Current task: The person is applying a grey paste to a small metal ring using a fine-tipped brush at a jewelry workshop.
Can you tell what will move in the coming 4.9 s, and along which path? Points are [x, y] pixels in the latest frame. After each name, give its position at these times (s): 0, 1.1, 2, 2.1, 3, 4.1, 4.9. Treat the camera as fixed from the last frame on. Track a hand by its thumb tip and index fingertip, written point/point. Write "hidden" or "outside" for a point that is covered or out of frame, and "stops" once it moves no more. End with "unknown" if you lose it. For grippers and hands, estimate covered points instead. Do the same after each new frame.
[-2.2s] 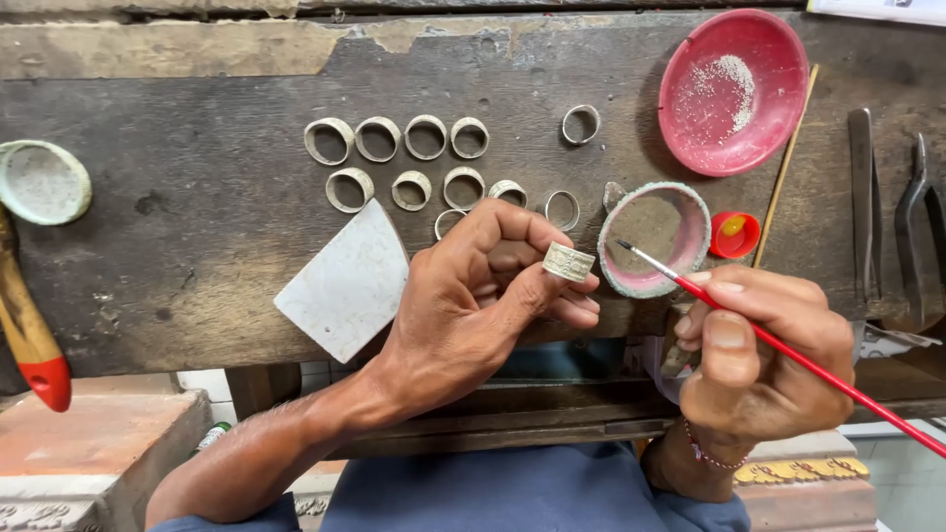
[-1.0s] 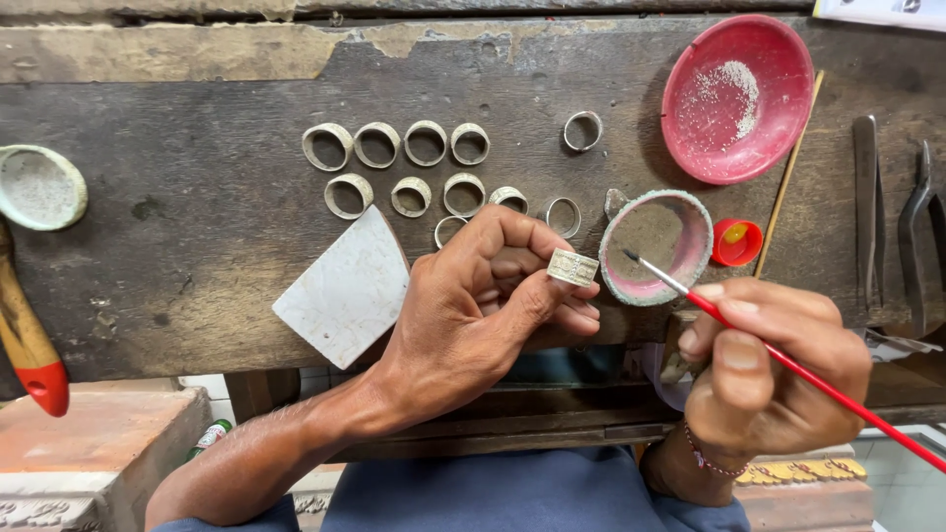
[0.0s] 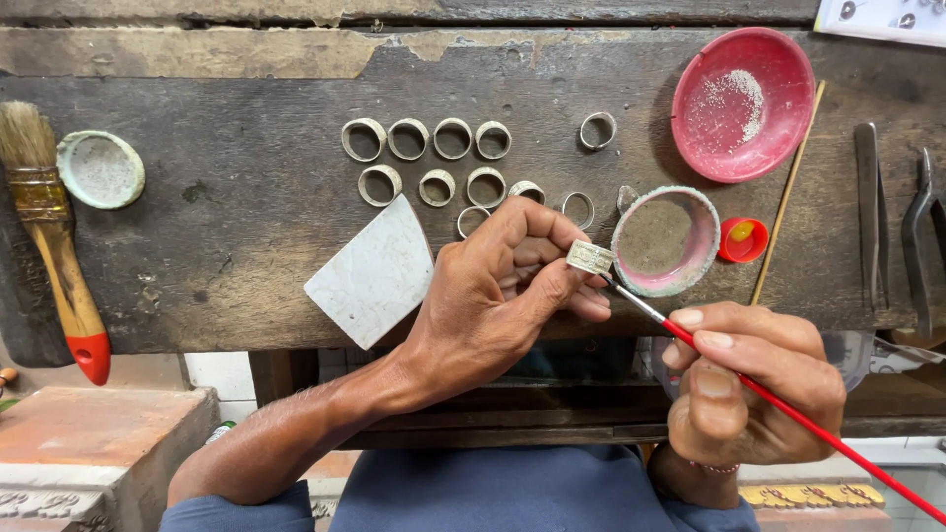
right hand: [718, 355]/[725, 351] [723, 356]/[727, 354] [720, 365]/[727, 355] [722, 362]/[728, 356] [732, 372]/[742, 365] [723, 374]/[732, 365] [717, 375]/[728, 372]

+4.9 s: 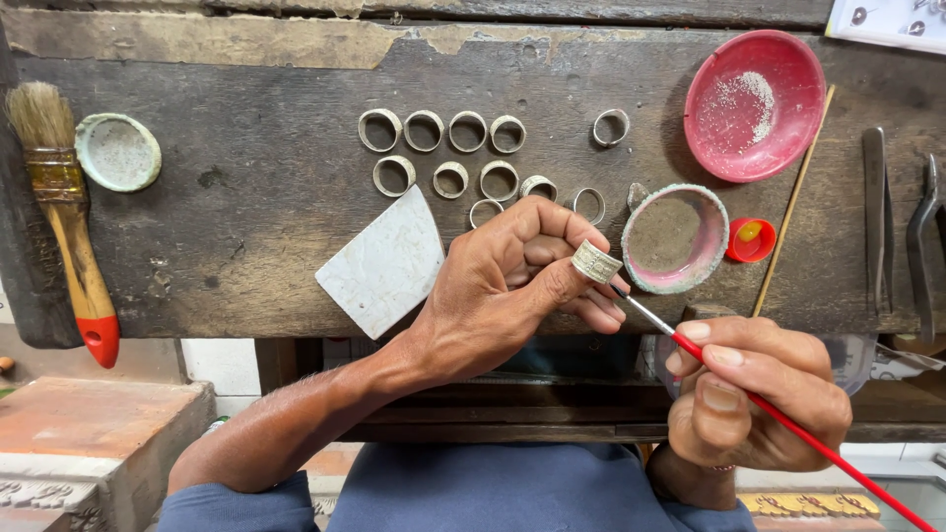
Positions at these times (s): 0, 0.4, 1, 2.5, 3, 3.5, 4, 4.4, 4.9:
fine-tipped red paintbrush: [774, 414] [773, 414] [772, 414] [806, 313] [795, 308] [806, 356] [791, 393] stops
right hand: [723, 370]/[734, 367] [724, 372]/[730, 366] [725, 372]/[730, 365] [761, 277]/[755, 270] [747, 272]/[750, 264] [789, 336]/[786, 325] [752, 368]/[750, 348] [742, 366]/[741, 347] [741, 365]/[743, 348]

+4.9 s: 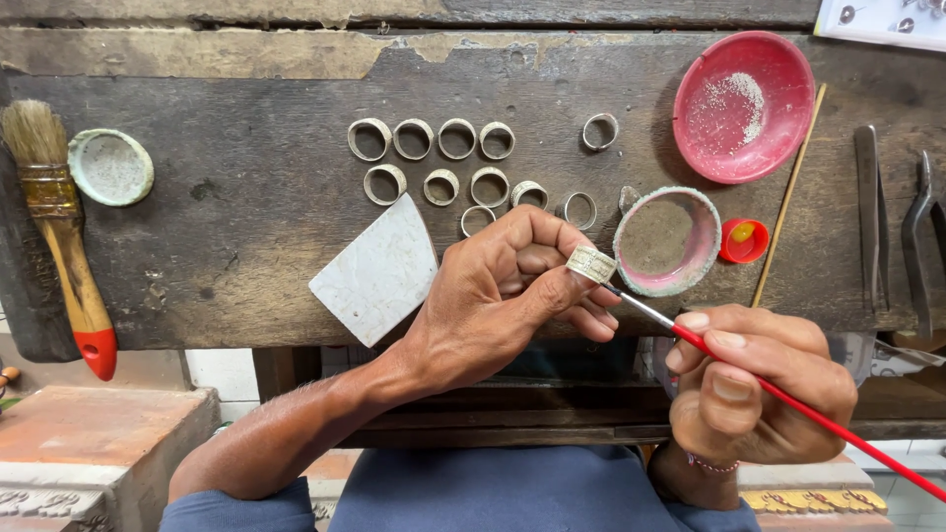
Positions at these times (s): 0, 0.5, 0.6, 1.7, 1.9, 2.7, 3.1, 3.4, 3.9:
right hand: [733, 368]/[736, 350] [739, 368]/[744, 352] [738, 368]/[742, 352] [739, 365]/[743, 355] [739, 366]/[744, 354] [750, 368]/[751, 352] [752, 366]/[754, 350] [747, 365]/[749, 349] [764, 377]/[757, 357]

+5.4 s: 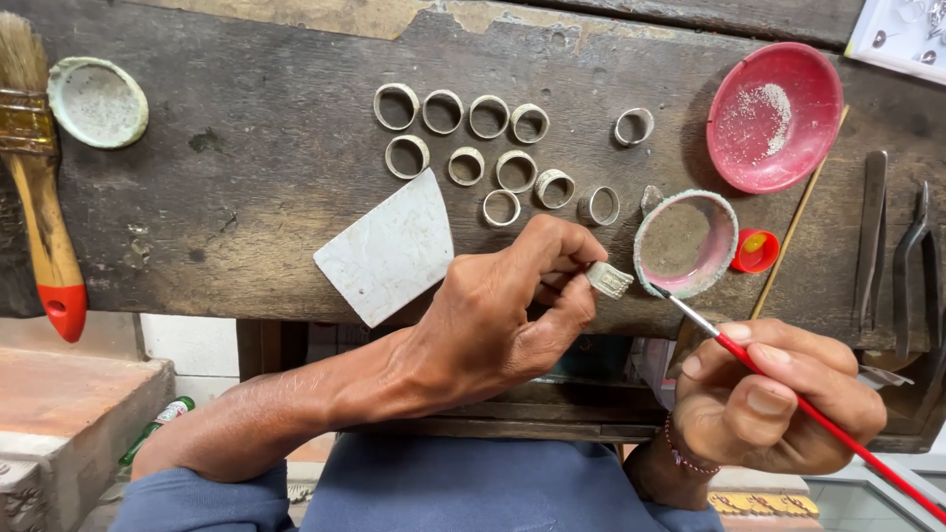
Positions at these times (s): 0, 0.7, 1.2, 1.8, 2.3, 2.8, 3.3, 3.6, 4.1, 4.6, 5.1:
wide patterned silver ring: [609, 279] [608, 277] [610, 268] [615, 275] [606, 280] [618, 303] [620, 291] [621, 288] [618, 284] [618, 275] [618, 274]
fine-tipped red paintbrush: [798, 402] [794, 388] [806, 364] [797, 354] [793, 367] [797, 374] [807, 420] [798, 423] [815, 407] [807, 334] [801, 332]
left hand: [582, 285]/[595, 261] [582, 285]/[587, 268] [585, 277]/[587, 270] [589, 283]/[593, 272] [591, 277]/[596, 265] [615, 303]/[614, 297] [610, 293]/[612, 282] [615, 292]/[612, 280] [613, 284]/[609, 275] [608, 275]/[607, 264] [608, 275]/[607, 264]
right hand: [785, 383]/[776, 362] [777, 367]/[771, 353] [801, 349]/[797, 342] [765, 335]/[774, 321] [773, 350]/[781, 339] [777, 357]/[783, 340] [788, 405]/[785, 384] [777, 407]/[773, 384] [785, 375]/[779, 361] [763, 294]/[758, 285] [756, 291]/[751, 283]

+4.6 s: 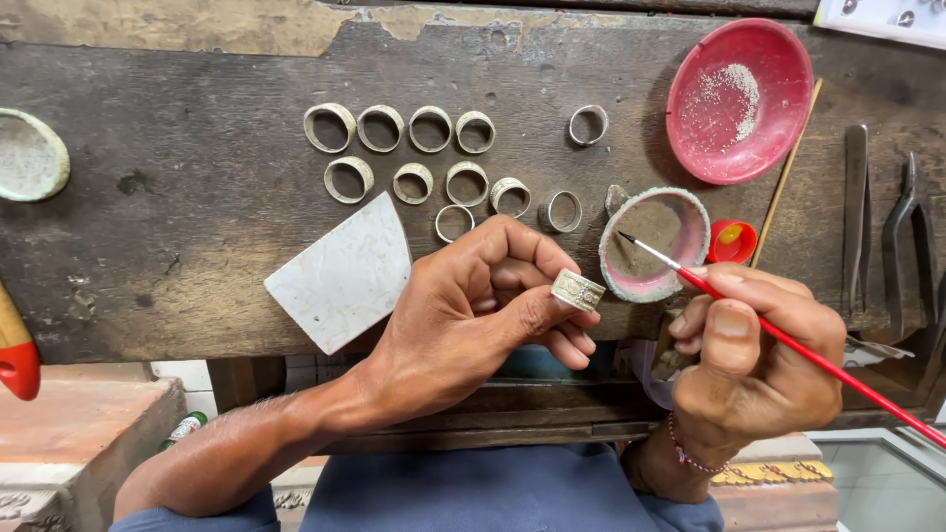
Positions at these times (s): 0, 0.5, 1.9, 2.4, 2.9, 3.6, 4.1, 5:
fine-tipped red paintbrush: [783, 338] [778, 335] [774, 415] [773, 414] [775, 413] [771, 411] [771, 412] [780, 420]
right hand: [734, 298]/[731, 285] [727, 295]/[725, 282] [734, 384]/[736, 367] [729, 381]/[732, 364] [733, 380]/[735, 367] [732, 381]/[738, 367] [743, 383]/[743, 372] [756, 401]/[760, 381]

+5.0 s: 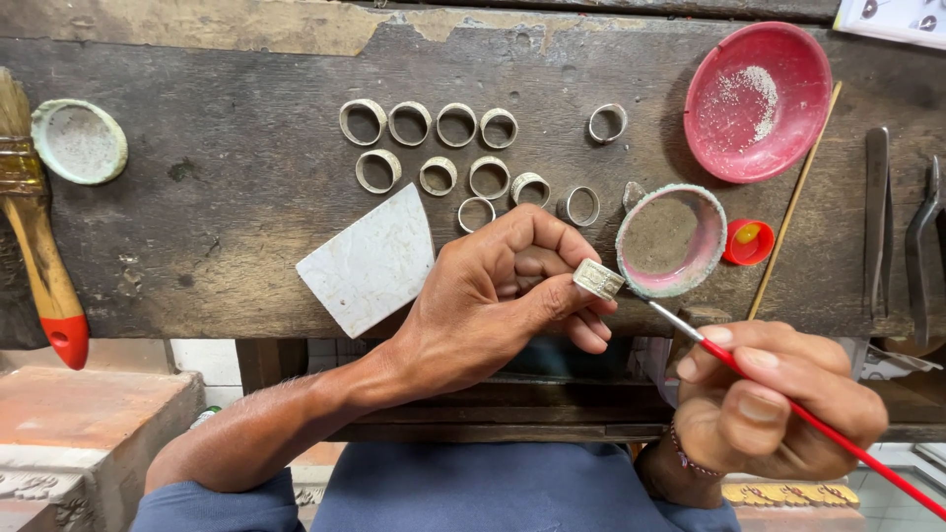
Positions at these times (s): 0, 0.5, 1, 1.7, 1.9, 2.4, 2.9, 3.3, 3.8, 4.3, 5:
wide patterned silver ring: [599, 279] [572, 268] [576, 274] [587, 272] stops
fine-tipped red paintbrush: [792, 406] [792, 404] [792, 397] [811, 347] [803, 338] [794, 332] [797, 387] [787, 412] [784, 407] [785, 404] [797, 395]
left hand: [593, 282]/[590, 273] [574, 284]/[579, 276] [576, 280]/[585, 276] [585, 271]/[586, 259] stops
right hand: [769, 385]/[774, 370] [780, 392]/[781, 372] [763, 371]/[759, 352] [756, 300]/[754, 290] [748, 295]/[746, 282] [742, 287]/[740, 278] [790, 372]/[781, 359] [753, 392]/[747, 366] [745, 384]/[747, 360] [750, 384]/[752, 361] [773, 375]/[770, 359]

